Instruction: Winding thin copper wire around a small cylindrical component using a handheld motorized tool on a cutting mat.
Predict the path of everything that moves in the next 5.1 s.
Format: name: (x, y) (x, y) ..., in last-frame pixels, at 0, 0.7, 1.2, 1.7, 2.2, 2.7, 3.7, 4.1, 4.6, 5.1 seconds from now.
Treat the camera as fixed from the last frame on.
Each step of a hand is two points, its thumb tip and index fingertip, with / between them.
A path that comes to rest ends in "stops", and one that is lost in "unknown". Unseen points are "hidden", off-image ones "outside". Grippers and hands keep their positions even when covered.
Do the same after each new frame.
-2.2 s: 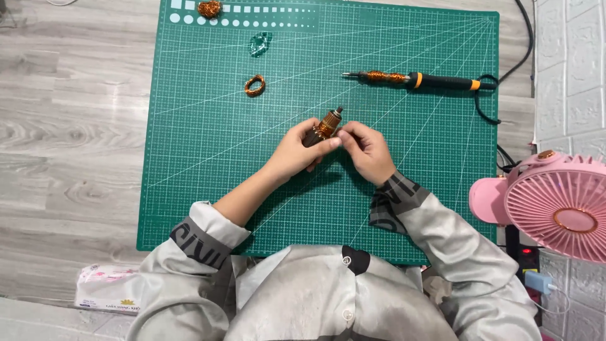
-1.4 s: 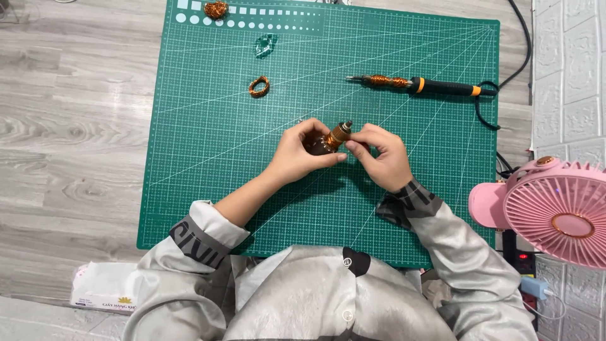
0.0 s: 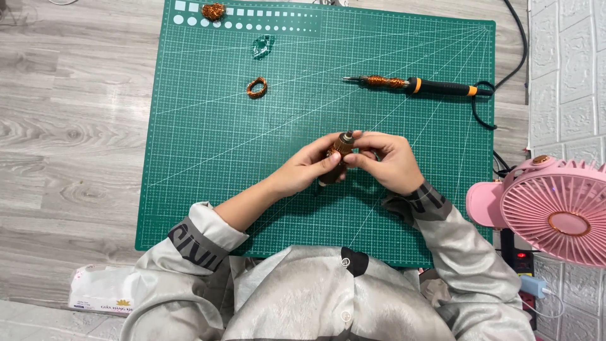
dark cylindrical tool with copper-wound neck: (336, 158) (337, 170) (340, 183) (333, 155) (316, 140) (321, 150) (326, 150) (313, 135) (305, 128) (309, 135)
thin copper wire strand: (347, 155) (363, 163) (349, 172) (339, 155) (333, 149) (343, 149) (338, 155) (339, 153) (354, 145) (355, 138)
left hand: (337, 154)/(354, 135) (354, 187)/(338, 181) (339, 193)/(332, 171) (327, 156)/(319, 151) (330, 147)/(312, 146) (326, 171)/(326, 164) (319, 159)/(316, 147) (324, 147)/(317, 143) (315, 140)/(312, 128) (316, 144)/(329, 135)
right hand: (345, 159)/(346, 152) (354, 169)/(360, 174) (351, 167)/(356, 166) (341, 154)/(343, 155) (340, 156)/(339, 156) (349, 150)/(345, 150) (344, 153)/(342, 154) (346, 153)/(344, 154) (357, 146)/(355, 146) (359, 136)/(357, 138)

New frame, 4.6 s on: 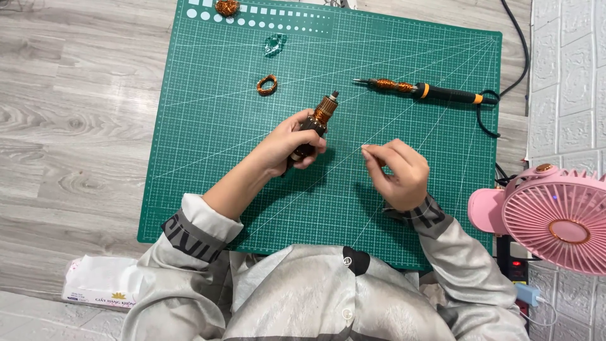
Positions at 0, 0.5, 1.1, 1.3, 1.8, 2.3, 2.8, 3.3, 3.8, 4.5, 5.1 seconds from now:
dark cylindrical tool with copper-wound neck: (313, 127) (317, 134) (339, 181) (344, 180) (329, 143) (320, 140) (347, 186) (335, 147) (318, 136) (297, 118) (317, 150)
thin copper wire strand: (362, 146) (363, 139) (351, 159) (348, 161) (349, 151) (352, 148) (351, 162) (345, 155) (343, 151) (359, 144) (385, 117)
left hand: (322, 140)/(320, 128) (324, 144)/(337, 135) (332, 194)/(340, 169) (331, 191)/(335, 170) (327, 150)/(320, 134) (338, 152)/(331, 139) (329, 192)/(340, 171) (328, 160)/(326, 141) (334, 145)/(322, 128) (318, 129)/(306, 115) (334, 171)/(324, 149)
right hand: (365, 147)/(362, 147) (367, 138)/(365, 139) (357, 156)/(354, 156) (351, 157)/(353, 158) (352, 153)/(353, 152) (356, 151)/(353, 151) (351, 162)/(354, 164) (349, 157)/(346, 157) (350, 155)/(346, 155) (362, 141)/(362, 147) (389, 115)/(382, 127)

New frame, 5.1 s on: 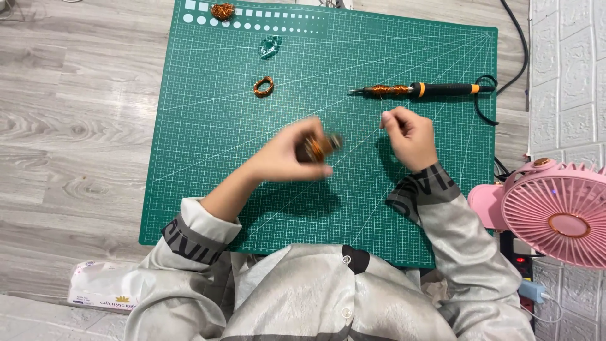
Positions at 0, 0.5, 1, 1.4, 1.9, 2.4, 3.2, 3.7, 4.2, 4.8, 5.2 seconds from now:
dark cylindrical tool with copper-wound neck: (313, 150) (339, 193) (305, 123) (300, 123) (305, 130) (328, 171) (327, 169) (333, 198) (335, 160) (318, 150) (331, 185)
black and orange soldering iron wrapped in copper wire: (422, 90) (425, 97) (428, 122) stops
thin copper wire strand: (383, 116) (375, 147) (337, 160) (357, 159) (372, 142) (355, 158) (353, 161) (354, 170) (332, 170) (346, 154) (344, 168)
left hand: (330, 171)/(320, 149) (331, 202)/(335, 179) (328, 131)/(307, 117) (311, 137)/(309, 120) (314, 147)/(314, 129) (318, 180)/(323, 158) (327, 181)/(334, 162) (318, 200)/(337, 184) (330, 172)/(328, 154) (320, 164)/(323, 147) (320, 193)/(336, 171)
right hand: (386, 114)/(379, 126) (373, 140)/(372, 152) (351, 180)/(354, 181) (358, 155)/(371, 173) (374, 140)/(389, 160) (354, 156)/(366, 177) (350, 160)/(357, 174) (353, 166)/(361, 164) (331, 171)/(331, 167) (348, 153)/(351, 162) (346, 164)/(357, 170)

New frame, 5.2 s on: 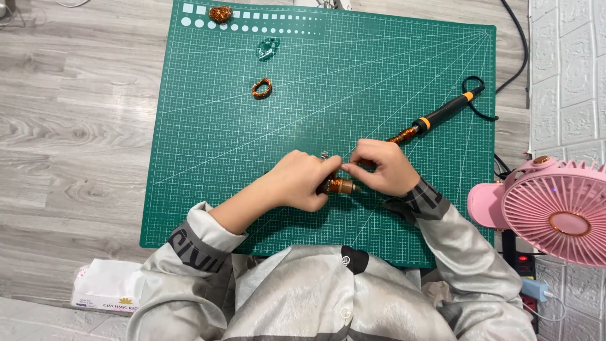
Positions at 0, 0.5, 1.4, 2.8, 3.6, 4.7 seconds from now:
dark cylindrical tool with copper-wound neck: (329, 185) (321, 151) (329, 167) (333, 153) (323, 161) (325, 169)
left hand: (318, 193)/(334, 171) (323, 164)/(321, 142) (315, 171)/(323, 157) (323, 157)/(323, 145) (326, 176)/(327, 158) (336, 184)/(339, 174)
right hand: (344, 164)/(355, 170) (336, 169)/(331, 167) (339, 166)/(337, 165) (330, 173)/(344, 184) (343, 166)/(346, 182) (345, 161)/(335, 157)

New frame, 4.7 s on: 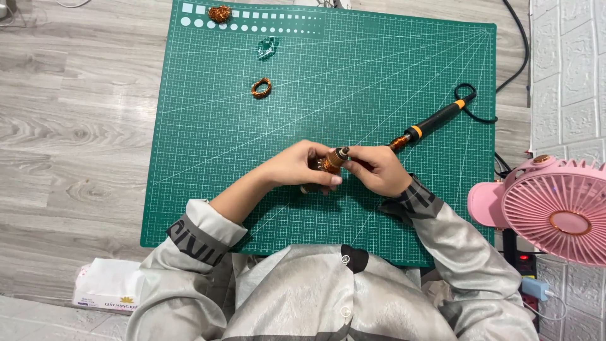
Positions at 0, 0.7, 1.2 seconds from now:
dark cylindrical tool with copper-wound neck: (325, 168) (328, 150) (332, 141)
thin copper wire strand: (345, 164) (336, 140) (340, 126)
left hand: (336, 183)/(339, 173) (330, 166)/(329, 160) (330, 143)/(342, 129)
right hand: (345, 160)/(335, 156) (352, 149)/(343, 133) (359, 138)/(351, 122)

